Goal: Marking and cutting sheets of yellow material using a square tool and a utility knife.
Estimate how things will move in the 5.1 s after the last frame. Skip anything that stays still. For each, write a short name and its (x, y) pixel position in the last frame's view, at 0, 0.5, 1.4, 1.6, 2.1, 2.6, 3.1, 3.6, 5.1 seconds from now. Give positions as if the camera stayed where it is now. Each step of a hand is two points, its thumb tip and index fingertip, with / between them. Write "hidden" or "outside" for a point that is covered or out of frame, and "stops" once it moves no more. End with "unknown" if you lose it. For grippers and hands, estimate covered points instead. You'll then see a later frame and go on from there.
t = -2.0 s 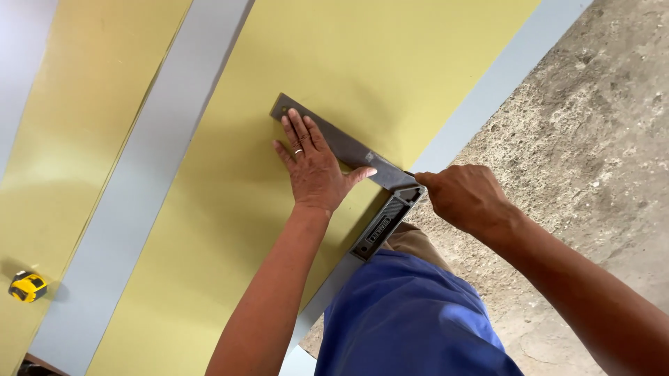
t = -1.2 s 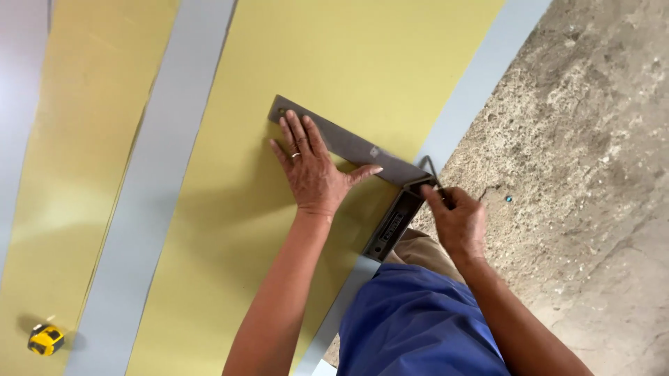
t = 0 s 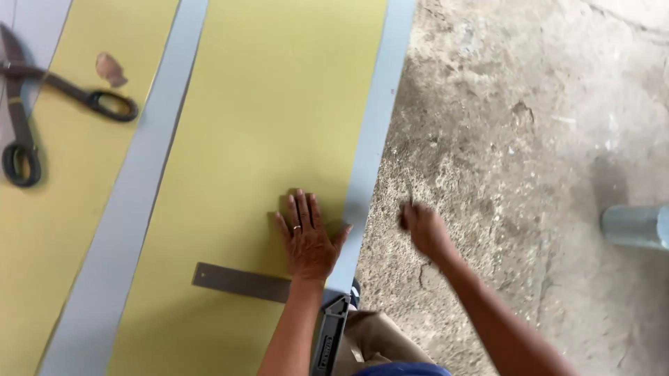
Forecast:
steel try square with black handle: (280, 289) (280, 289) (280, 289) (280, 289) (280, 289) (272, 264) (270, 251) (256, 253) (238, 262)
thin dark metal scribing knife: (409, 207) (352, 31) (314, 61) (332, 81) (380, 138) (328, 254) (336, 244) (329, 245) (312, 228)
long yellow sheet: (256, 198) (196, 202) (152, 247) (148, 279) (176, 289) stops
left hand: (349, 226)/(309, 194) (297, 251)/(259, 227) (277, 279)/(237, 270) (287, 273)/(256, 264) (207, 328)/(171, 335) (194, 326)/(147, 337) (215, 264)/(188, 256) (237, 252)/(200, 240) (265, 263)/(193, 243)
right hand: (408, 207)/(403, 222) (336, 38)/(342, 47) (292, 80)/(300, 89) (319, 80)/(326, 86) (361, 145)/(370, 149) (315, 271)/(324, 273) (323, 254)/(323, 259) (315, 256)/(317, 263) (317, 239)/(304, 218)

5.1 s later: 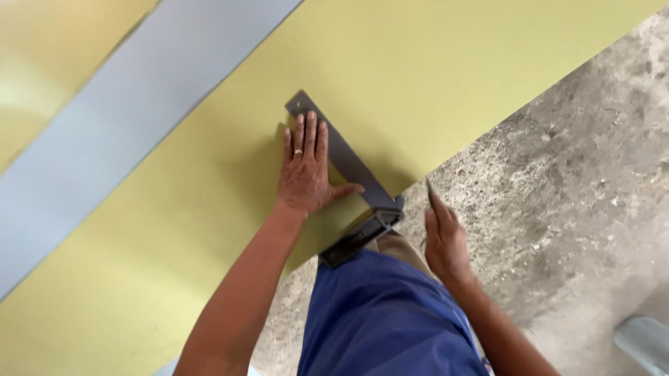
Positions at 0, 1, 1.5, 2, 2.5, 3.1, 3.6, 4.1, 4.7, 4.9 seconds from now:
steel try square with black handle: (364, 180) (340, 183) (372, 184) (379, 160) (386, 158) (395, 158) (370, 160) (358, 164) (400, 168) (419, 172)
thin dark metal scribing knife: (433, 198) (376, 178) hidden hidden hidden hidden (434, 219) (359, 117) (441, 211) hidden
left hand: (361, 190)/(315, 121) (358, 198)/(318, 124) (362, 200)/(318, 124) (375, 186)/(329, 109) (375, 185)/(331, 105) (377, 182)/(329, 107) (376, 181)/(327, 107) (377, 184)/(332, 109) (383, 184)/(339, 108) (385, 187)/(341, 111)
right hand: (429, 211)/(432, 185) (397, 192)/(376, 179) (388, 214)/(385, 229) (405, 200)/(394, 209) (404, 200)/(393, 209) (404, 200)/(392, 211) (424, 223)/(433, 198) (372, 125)/(363, 117) (433, 224)/(431, 198) (405, 209)/(400, 220)

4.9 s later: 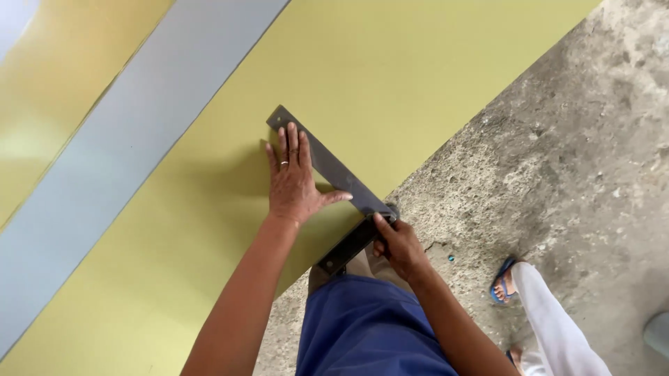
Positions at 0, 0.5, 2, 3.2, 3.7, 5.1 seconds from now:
steel try square with black handle: (348, 185) (351, 174) (345, 169) (348, 176) stops
thin dark metal scribing knife: hidden hidden (325, 129) hidden hidden (406, 207)
right hand: (374, 219)/(372, 230) (383, 205)/(374, 213) (342, 138)/(329, 134) (367, 217)/(357, 233) (368, 217)/(357, 238) (427, 216)/(409, 206)

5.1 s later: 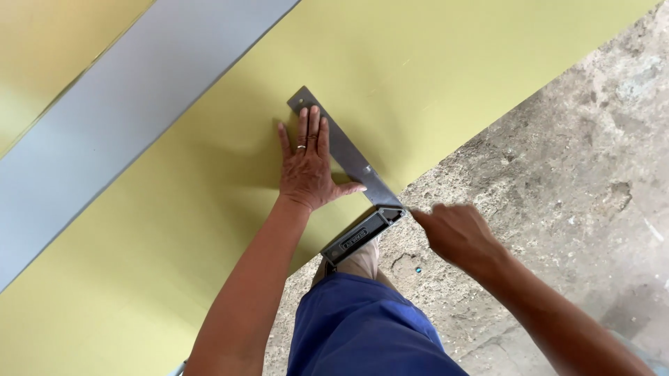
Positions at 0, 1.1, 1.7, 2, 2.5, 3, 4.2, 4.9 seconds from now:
steel try square with black handle: (365, 173) (359, 176) (335, 179) (334, 178) (335, 179) (332, 179) (333, 181) (335, 174)
thin dark metal scribing knife: (411, 210) hidden hidden hidden hidden (368, 187) (371, 246) hidden
left hand: (360, 189)/(317, 117) (357, 190)/(313, 116) (334, 188)/(284, 124) (334, 187)/(284, 122) (334, 187)/(283, 124) (334, 186)/(284, 123) (333, 191)/(285, 123) (333, 185)/(282, 118)
right hand: (431, 221)/(413, 209) (374, 219)/(357, 232) (352, 224)/(337, 241) (352, 222)/(337, 238) (352, 223)/(335, 242) (374, 203)/(368, 183) (359, 244)/(365, 235) (356, 216)/(343, 229)

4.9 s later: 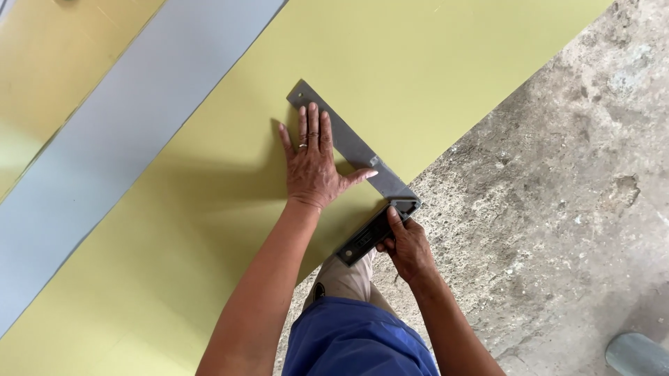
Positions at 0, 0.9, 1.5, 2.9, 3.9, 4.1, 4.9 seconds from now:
thin dark metal scribing knife: hidden (353, 126) (435, 218) hidden (378, 163) (438, 223) hidden
left hand: (373, 176)/(320, 111) (373, 178)/(321, 114) (373, 175)/(321, 112) (367, 185)/(314, 125) (372, 187)/(320, 127) stops
right hand: (395, 207)/(380, 221) (363, 138)/(351, 122) (449, 231)/(431, 221) (387, 213)/(375, 228) (400, 172)/(372, 162) (441, 230)/(426, 215) (403, 204)/(395, 218)

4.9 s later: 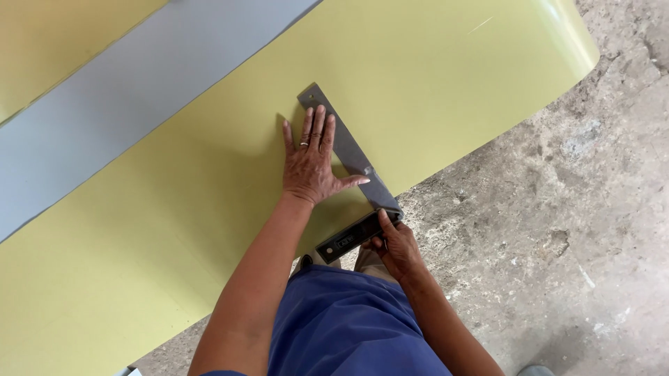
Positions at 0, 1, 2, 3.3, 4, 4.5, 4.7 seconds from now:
thin dark metal scribing knife: hidden hidden (404, 200) (416, 229) (368, 135) (427, 242) (398, 241)
left hand: (365, 182)/(327, 115) (367, 183)/(331, 114) (367, 184)/(333, 116) (377, 181)/(340, 110) (372, 183)/(338, 112) stops
right hand: (384, 210)/(373, 221) (387, 215)/(379, 228) (423, 207)/(403, 199) (411, 236)/(415, 226) (372, 141)/(364, 129) (432, 254)/(423, 249) (380, 233)/(379, 231)

